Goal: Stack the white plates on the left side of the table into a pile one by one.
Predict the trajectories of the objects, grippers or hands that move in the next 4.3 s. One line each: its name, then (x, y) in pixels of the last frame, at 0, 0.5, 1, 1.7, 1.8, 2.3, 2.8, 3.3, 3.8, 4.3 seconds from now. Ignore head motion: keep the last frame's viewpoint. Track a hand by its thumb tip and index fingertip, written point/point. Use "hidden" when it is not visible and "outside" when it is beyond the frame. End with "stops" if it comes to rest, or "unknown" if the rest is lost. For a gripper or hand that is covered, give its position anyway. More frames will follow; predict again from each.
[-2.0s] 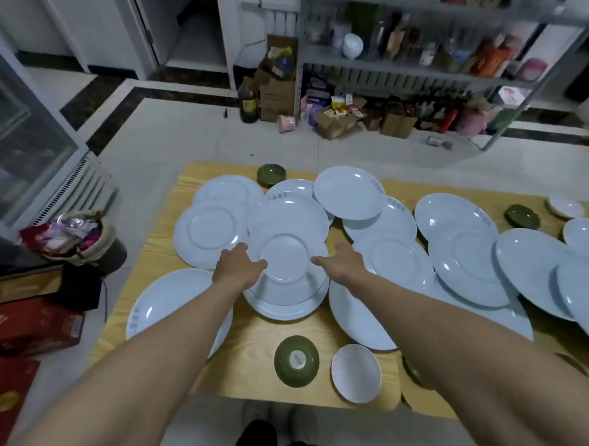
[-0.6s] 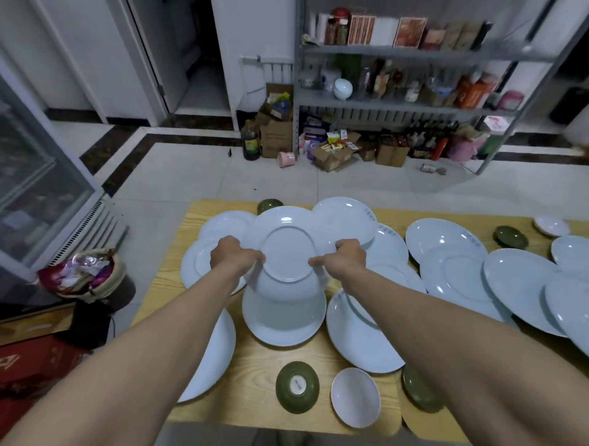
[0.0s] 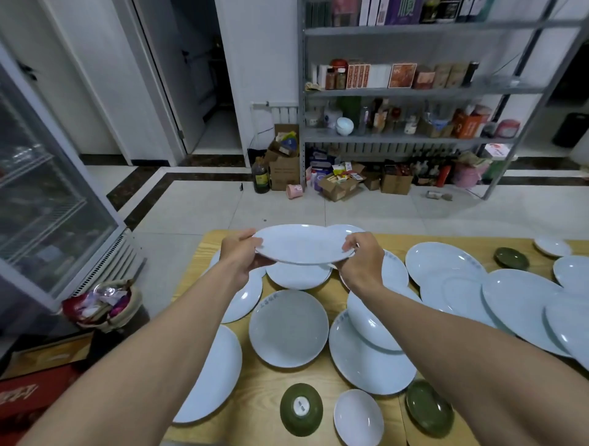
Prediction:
white plate with grey lettering: (304, 245) (316, 238) (370, 215) (376, 224) (377, 226) (380, 221) (343, 217) (269, 277) (248, 328) (229, 353)
white plate with grey lettering: (346, 234) (346, 234) (346, 234) (344, 239) (344, 239) (345, 235) (307, 240) (180, 339) (160, 394) (149, 392)
left hand: (262, 243)/(258, 234) (279, 242)/(269, 226) (311, 236)/(306, 225) (330, 261)/(315, 245) (328, 262)/(314, 245) (327, 260)/(311, 245) (290, 270)/(269, 250) (172, 363)/(152, 330) (153, 410)/(139, 379) (153, 404)/(142, 382)
right hand: (338, 261)/(342, 250) (356, 250)/(352, 243) (380, 238)/(389, 229) (386, 241)/(392, 235) (387, 243)/(392, 235) (392, 239)/(395, 231) (362, 242)/(365, 232) (277, 320)/(296, 299) (251, 372)/(270, 351) (232, 389)/(251, 367)

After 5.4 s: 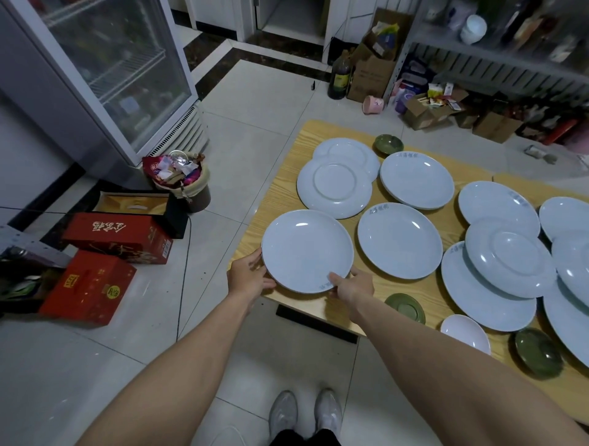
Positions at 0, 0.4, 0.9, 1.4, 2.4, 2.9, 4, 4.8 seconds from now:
white plate with grey lettering: (334, 185) (334, 185) (334, 185) (334, 185) (332, 170) (364, 90) (452, 153) (460, 154)
left hand: (266, 267)/(259, 247) (269, 253)/(270, 245) (314, 229)/(308, 189) (326, 174)/(317, 153) (317, 164)/(305, 159) (325, 68)/(328, 74) (389, 175)/(381, 168) (388, 182)/(388, 172)
right hand: (330, 276)/(343, 266) (342, 263)/(353, 258) (337, 236)/(358, 193) (354, 179)/(368, 159) (350, 167)/(369, 172) (411, 85)/(403, 100) (469, 181)/(479, 175) (475, 181)/(486, 175)

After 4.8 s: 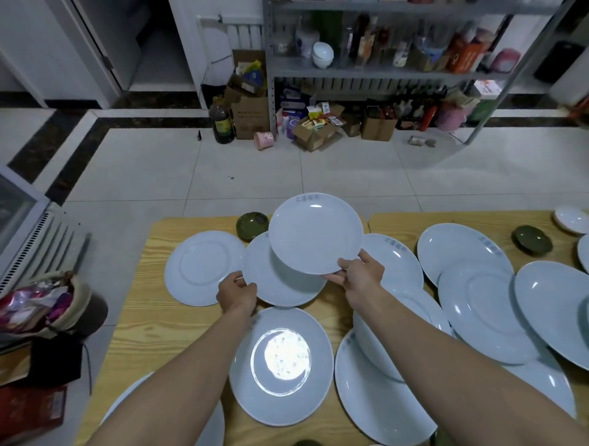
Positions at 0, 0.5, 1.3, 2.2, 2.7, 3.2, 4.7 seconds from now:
white plate with grey lettering: (316, 233) (315, 225) (221, 351) (194, 420) (181, 426) (169, 433) (159, 435)
white plate with grey lettering: (279, 273) (259, 272) outside outside outside hidden hidden
left hand: (252, 288)/(249, 275) (234, 295)/(214, 270) outside/(59, 437) outside outside outside (235, 363)/(234, 329)
right hand: (337, 265)/(349, 247) (341, 266)/(354, 244) outside/(287, 386) outside/(243, 444) outside/(223, 437) outside (316, 400)/(331, 377)

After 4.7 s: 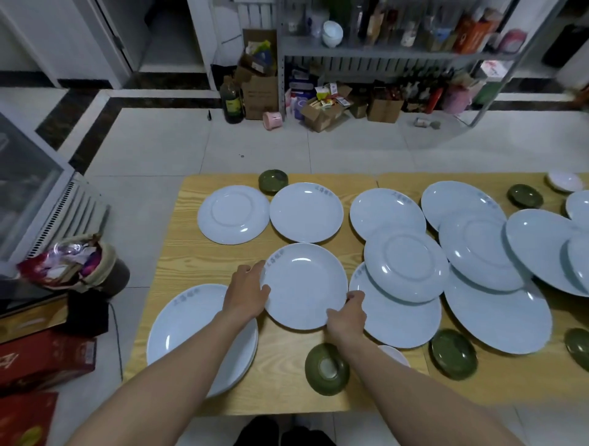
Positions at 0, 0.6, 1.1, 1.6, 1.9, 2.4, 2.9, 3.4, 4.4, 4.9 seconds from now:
white plate with grey lettering: (304, 286) (332, 241) (345, 216) (352, 207) (333, 202) (268, 269) (263, 311) (240, 321) (213, 331) (211, 335)
white plate with grey lettering: (306, 212) (306, 212) (292, 209) (296, 211) (269, 220) (185, 314) (188, 347) (180, 348) hidden hidden
left hand: (265, 283)/(262, 258) (274, 247)/(267, 226) (302, 235)/(276, 211) (290, 239)/(265, 216) (260, 253)/(231, 224) (154, 371)/(119, 325) (155, 395)/(128, 357) (158, 376)/(144, 348) (144, 375)/(142, 342) (166, 348)/(157, 301)
right hand: (333, 311)/(346, 296) (356, 270)/(376, 248) (367, 241)/(383, 222) (375, 235)/(394, 221) (358, 241)/(380, 220) (287, 343)/(324, 307) (280, 384)/(316, 346) (253, 381)/(284, 343) (237, 370)/(241, 360) (191, 363)/(212, 301)

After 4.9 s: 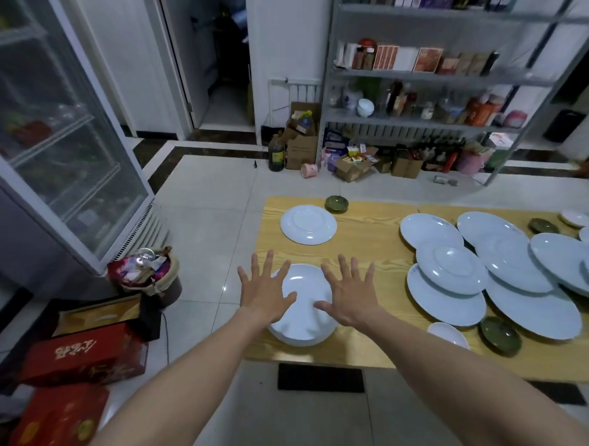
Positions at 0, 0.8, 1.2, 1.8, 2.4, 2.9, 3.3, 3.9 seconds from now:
small white plate with lettering: (308, 224) (308, 224) (310, 220) (307, 226) (307, 199) (308, 212) (309, 237) (307, 237)
left hand: (295, 287)/(286, 257) (305, 238)/(298, 220) (305, 212)/(286, 210) (299, 220)/(283, 220) (299, 203)/(278, 198) (278, 210)/(282, 206) (282, 236)/(280, 227) (281, 233)/(278, 224)
right hand: (313, 298)/(324, 260) (325, 239)/(340, 220) (325, 215)/(339, 223) (319, 218)/(335, 225) (320, 199)/(332, 198) (342, 210)/(333, 201) (338, 240)/(333, 231) (332, 239)/(333, 230)

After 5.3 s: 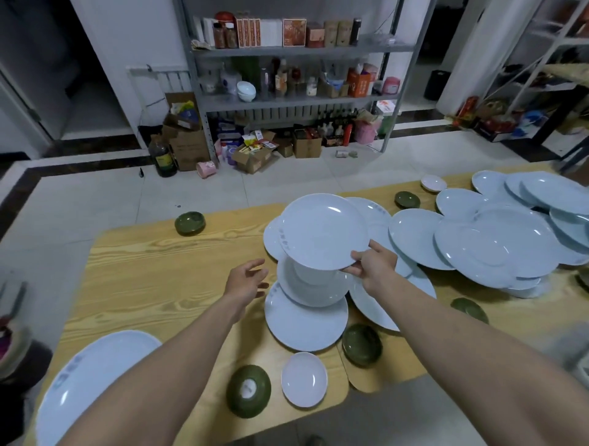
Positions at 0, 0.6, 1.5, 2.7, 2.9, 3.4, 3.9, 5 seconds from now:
small white plate with lettering: (324, 231) (313, 234) (224, 266) (210, 273) stops
white plate with grey lettering: (314, 279) (314, 279) (314, 279) (314, 279) (314, 279) (315, 272) (308, 247) (282, 233)
left hand: (267, 269)/(264, 260) (262, 259)/(260, 251) (187, 284)/(184, 276) (259, 246)/(244, 223) (289, 251)/(274, 228) (299, 270)/(286, 270) (295, 253)/(283, 254) (243, 247)/(232, 238)
right hand: (352, 259)/(358, 240) (339, 256)/(345, 238) (243, 272)/(249, 258) (296, 250)/(308, 220) (318, 252)/(329, 224) (335, 267)/(346, 267) (330, 248)/(337, 248) (311, 253)/(310, 232)

